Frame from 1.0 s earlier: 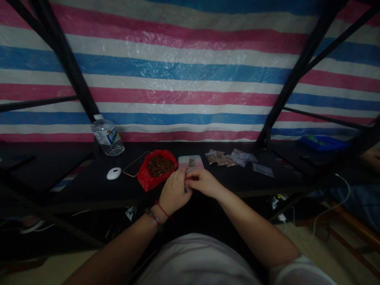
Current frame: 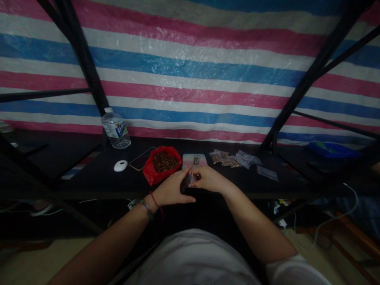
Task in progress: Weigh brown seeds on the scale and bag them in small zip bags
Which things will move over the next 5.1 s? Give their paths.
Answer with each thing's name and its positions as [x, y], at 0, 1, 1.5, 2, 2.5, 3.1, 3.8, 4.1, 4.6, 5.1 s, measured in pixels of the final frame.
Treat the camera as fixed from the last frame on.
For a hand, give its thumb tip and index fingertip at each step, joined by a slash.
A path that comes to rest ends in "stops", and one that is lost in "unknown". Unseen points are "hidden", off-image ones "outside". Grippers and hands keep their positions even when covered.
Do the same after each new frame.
small clear zip bag of seeds: [188, 180] [177, 179] [178, 175] [147, 164] [149, 159] [177, 175] [186, 181] [180, 177] [189, 164] [193, 161]
small clear measuring cup: [197, 160] [199, 159] [196, 165] [167, 162] [178, 154] [201, 157] [202, 158] [202, 159] [214, 158] [218, 159]
left hand: [192, 200]/[193, 169] [186, 175]/[183, 170] [185, 177]/[182, 173] [150, 156]/[150, 154] [158, 160]/[152, 157] [179, 174]/[178, 164] [188, 179]/[189, 176] [182, 171]/[181, 171] [189, 167]/[191, 168] [178, 164]/[181, 158]

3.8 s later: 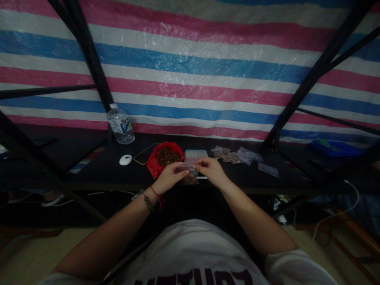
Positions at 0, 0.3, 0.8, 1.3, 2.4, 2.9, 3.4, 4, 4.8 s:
small clear zip bag of seeds: [188, 174] [183, 171] [192, 159] [195, 156] [195, 156] [195, 156] [195, 156] [190, 155] hidden
small clear measuring cup: [204, 153] [204, 154] [216, 153] [220, 155] [192, 145] [171, 156] [192, 140] [208, 144] [171, 155]
left hand: [190, 172]/[191, 170] [184, 165]/[184, 165] [191, 162]/[193, 163] [180, 159]/[183, 153] [172, 164]/[171, 159] [165, 163]/[165, 163] [186, 163]/[190, 161] [186, 147]/[190, 145] [166, 163]/[162, 163]
right hand: [192, 167]/[193, 168] [199, 158]/[200, 149] [212, 155]/[214, 149] [216, 157]/[219, 152] [191, 150]/[189, 143] [174, 157]/[173, 158] [191, 143]/[193, 140] [207, 146]/[209, 144] [173, 157]/[169, 155]

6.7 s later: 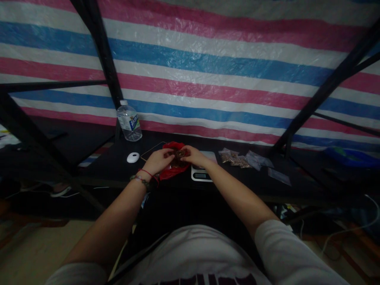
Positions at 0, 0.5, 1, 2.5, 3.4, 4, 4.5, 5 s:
small clear zip bag of seeds: hidden hidden hidden hidden hidden [178, 161] [184, 166] [196, 179]
small clear measuring cup: [182, 154] [186, 155] [199, 154] [189, 156] [185, 154] [204, 152] [210, 156] [211, 157]
left hand: [175, 155]/[174, 152] [175, 158]/[178, 148] [174, 171]/[179, 167] [184, 155]/[191, 153] [179, 150]/[183, 145] [179, 143]/[179, 142] [184, 159]/[186, 152] [200, 171]/[199, 163]
right hand: [182, 160]/[181, 152] [185, 160]/[185, 152] [197, 159]/[197, 153] [185, 162]/[186, 155] [182, 157]/[181, 147] [202, 155]/[203, 149] [208, 158]/[213, 147] [202, 176]/[199, 170]

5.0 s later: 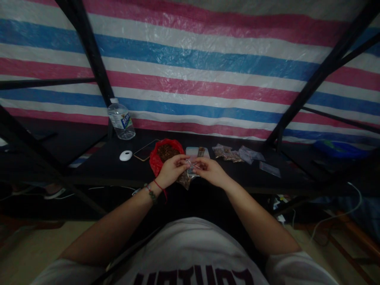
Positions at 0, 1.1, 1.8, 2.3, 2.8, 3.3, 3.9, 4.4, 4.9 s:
small clear zip bag of seeds: [187, 174] [196, 168] [184, 170] [177, 164] [176, 162] [175, 160] [161, 155] [173, 161] hidden
left hand: [190, 166]/[190, 159] [191, 173]/[192, 164] [192, 175]/[192, 163] [186, 163]/[183, 158] unknown
right hand: [193, 171]/[190, 165] [206, 170]/[199, 170] [184, 171]/[185, 173] [203, 150]/[204, 143] [199, 148]/[198, 148] [199, 141]/[198, 141] [178, 143]/[174, 142] [216, 148]/[213, 148] [203, 148]/[201, 148]

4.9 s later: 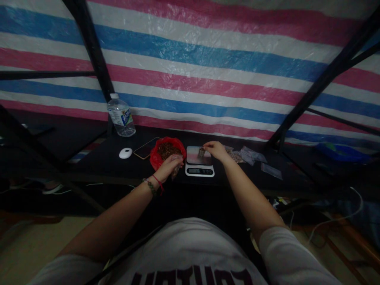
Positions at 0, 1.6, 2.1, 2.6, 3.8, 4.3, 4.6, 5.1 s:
small clear zip bag of seeds: hidden [160, 155] [161, 156] [162, 155] [170, 161] [172, 167] [173, 165] [175, 165]
small clear measuring cup: [201, 153] [172, 149] [172, 150] [172, 150] [201, 152] stops
right hand: [204, 148]/[202, 147] [173, 154]/[170, 145] [173, 155]/[169, 146] [173, 155]/[170, 146] [216, 151]/[215, 149] [224, 159]/[222, 160] stops

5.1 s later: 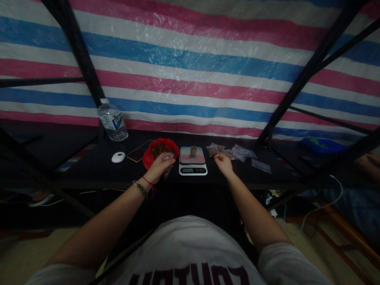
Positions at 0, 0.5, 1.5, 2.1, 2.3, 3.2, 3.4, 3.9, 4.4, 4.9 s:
small clear zip bag of seeds: [168, 165] [171, 166] [182, 168] [170, 179] [169, 176] [186, 166] stops
small clear measuring cup: [193, 151] [195, 151] [184, 163] [194, 148] [193, 151] hidden hidden hidden hidden hidden
left hand: [177, 160]/[173, 157] [180, 165]/[177, 160] [189, 176]/[187, 166] [171, 169]/[187, 169] [167, 165]/[185, 167] [188, 177]/[188, 173] [189, 176]/[189, 174] [188, 173]/[188, 167] [182, 163]/[180, 163] [181, 163]/[180, 164]
right hand: [215, 158]/[214, 158] [193, 153]/[195, 145] [186, 170]/[181, 156] [193, 151]/[194, 141] [192, 153]/[191, 145] [193, 163]/[193, 157] [192, 164]/[191, 156] [191, 162]/[193, 164] stops

